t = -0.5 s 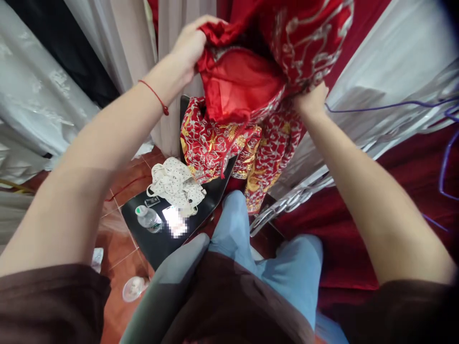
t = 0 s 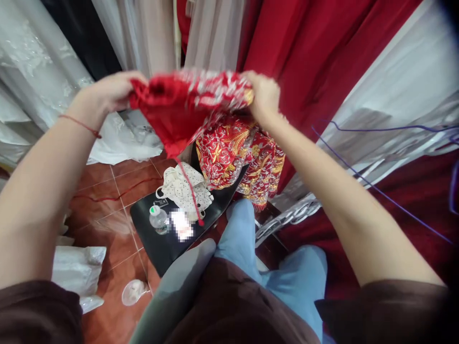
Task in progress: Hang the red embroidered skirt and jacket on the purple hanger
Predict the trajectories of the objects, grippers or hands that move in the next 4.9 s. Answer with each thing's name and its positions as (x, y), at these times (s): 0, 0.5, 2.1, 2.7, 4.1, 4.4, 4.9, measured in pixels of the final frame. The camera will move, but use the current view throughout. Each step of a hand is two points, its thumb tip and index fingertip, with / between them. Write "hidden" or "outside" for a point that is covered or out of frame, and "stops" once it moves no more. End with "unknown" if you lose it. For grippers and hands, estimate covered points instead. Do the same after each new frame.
red embroidered skirt: (197, 103) (221, 152) (283, 118) (321, 226) (330, 240) (332, 246) (347, 233)
right hand: (250, 85)/(250, 82) (232, 146)/(225, 125) (343, 95)/(320, 100) (389, 253)/(400, 233) (452, 262)/(429, 257) outside/(451, 261) (452, 260)/(438, 261)

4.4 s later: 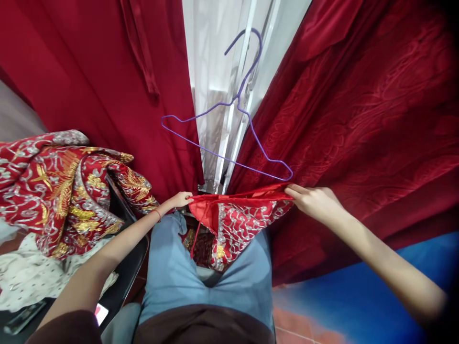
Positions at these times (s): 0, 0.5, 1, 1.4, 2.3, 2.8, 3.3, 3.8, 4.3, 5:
red embroidered skirt: (233, 225) (232, 211) (232, 208) (234, 207) (230, 204) (219, 201) (217, 194) (216, 185) (223, 192) (219, 187)
purple wire hanger: (231, 124) (231, 124) (230, 122) (227, 122) (225, 119) (227, 116) (226, 109) (234, 107) (241, 109) (235, 106)
left hand: (195, 198)/(190, 200) (189, 157)/(187, 160) (197, 159)/(195, 163) (194, 161)/(192, 164) (196, 165)/(194, 170) (154, 155)/(157, 161) (146, 125)/(145, 133) (157, 94)/(151, 98) (212, 97)/(213, 107) (174, 130)/(175, 132)
right hand: (294, 194)/(285, 193) (282, 194)/(281, 197) (294, 196)/(293, 200) (296, 185)/(290, 184) (254, 146)/(258, 153) (251, 141)/(249, 138) (251, 142)/(249, 143) (254, 145)/(252, 138) (265, 143)/(265, 139) (263, 140)/(262, 139)

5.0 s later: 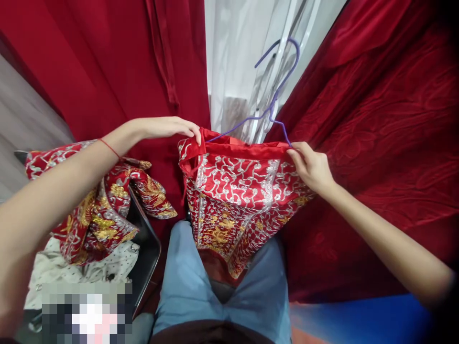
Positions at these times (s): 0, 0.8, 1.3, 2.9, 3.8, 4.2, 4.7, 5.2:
red embroidered skirt: (238, 199) (232, 190) (227, 192) (230, 184) (249, 184) (240, 186) (254, 203) (255, 199)
purple wire hanger: (264, 119) (267, 125) (268, 124) (275, 122) (289, 115) (275, 119) (273, 121) (273, 121)
left hand: (195, 141)/(195, 142) (219, 144)/(214, 149) (204, 148)/(216, 146) (193, 141)/(198, 143) unknown
right hand: (287, 152)/(284, 149) (253, 160)/(255, 149) (221, 145)/(227, 149) (285, 165)/(299, 147) (316, 153)/(325, 163) (265, 167)/(282, 143) (233, 164)/(252, 141) (213, 202)/(213, 202)

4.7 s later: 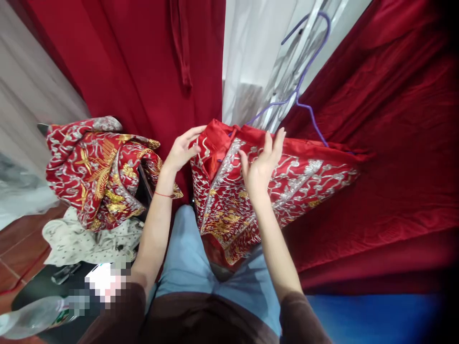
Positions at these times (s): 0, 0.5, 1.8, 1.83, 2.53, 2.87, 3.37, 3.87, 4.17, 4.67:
red embroidered skirt: (262, 191) (262, 189) (257, 183) (256, 183) (255, 183) (246, 183) (251, 185) (250, 192) (257, 180) (252, 189)
left hand: (206, 151)/(208, 130) (210, 149)/(204, 142) (205, 205)/(206, 211) (206, 205)/(207, 210) (197, 173)/(195, 172) (213, 119)/(206, 124) (202, 115)/(204, 126) (219, 126)/(229, 117) (205, 103)/(216, 112) (210, 122)/(211, 126)
right hand: (244, 151)/(266, 128) (219, 188)/(220, 189) (207, 197)/(206, 204) (207, 196)/(207, 203) (215, 167)/(215, 174) (303, 169)/(313, 157) (356, 166)/(343, 166) (337, 139)/(323, 139) (358, 136)/(357, 130) (281, 142)/(303, 121)

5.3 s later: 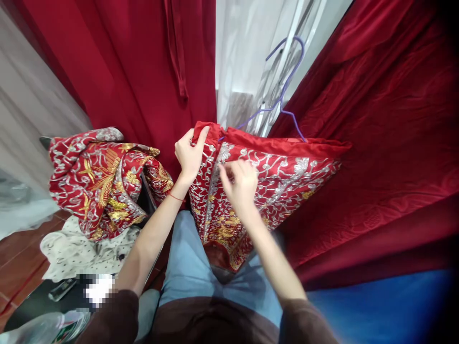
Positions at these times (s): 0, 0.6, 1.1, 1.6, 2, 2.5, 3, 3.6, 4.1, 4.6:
red embroidered skirt: (258, 186) (252, 179) (249, 181) (251, 179) (256, 183) (258, 180) (246, 184) (246, 192) (253, 181) (254, 179)
left hand: (206, 125)/(204, 139) (204, 136)/(203, 139) (204, 138)/(203, 140) (201, 183)/(200, 182) (205, 175)/(206, 184) (211, 180)/(213, 180) (211, 177)/(210, 186) (208, 173)/(208, 176) (223, 179)/(227, 182) (214, 202)/(221, 202)
right hand: (217, 162)/(219, 167) (208, 169)/(207, 179) (208, 171)/(211, 177) (202, 172)/(202, 179) (207, 170)/(203, 179) (214, 141)/(208, 152) (209, 107)/(216, 120) (218, 134)/(214, 138) (218, 216)/(212, 213) (223, 212)/(220, 202)

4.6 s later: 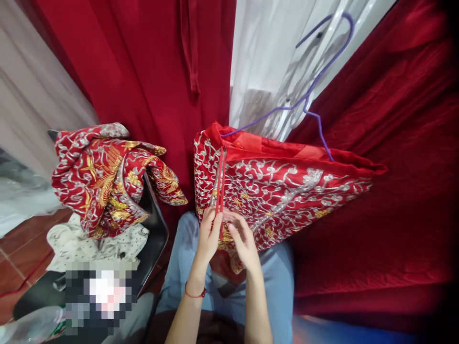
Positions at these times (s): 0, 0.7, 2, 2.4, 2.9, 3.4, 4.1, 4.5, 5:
red embroidered skirt: (267, 191) (267, 188) (273, 186) (273, 187) (265, 189) (269, 202) (259, 206) stops
left hand: (220, 213)/(227, 212) (215, 212)/(230, 216) (213, 212)/(211, 212) (217, 215)/(217, 222) (219, 210)/(213, 209) (221, 191)/(221, 189) (173, 132)/(168, 137) (222, 149)/(221, 148) (219, 139)/(219, 143)
right hand: (229, 225)/(226, 213) (215, 229)/(212, 232) (227, 224)/(225, 231) (216, 200)/(211, 202) (215, 194)/(219, 213) (228, 185)/(235, 172) (278, 184)/(277, 178) (232, 152)/(235, 140) (229, 140)/(227, 142)

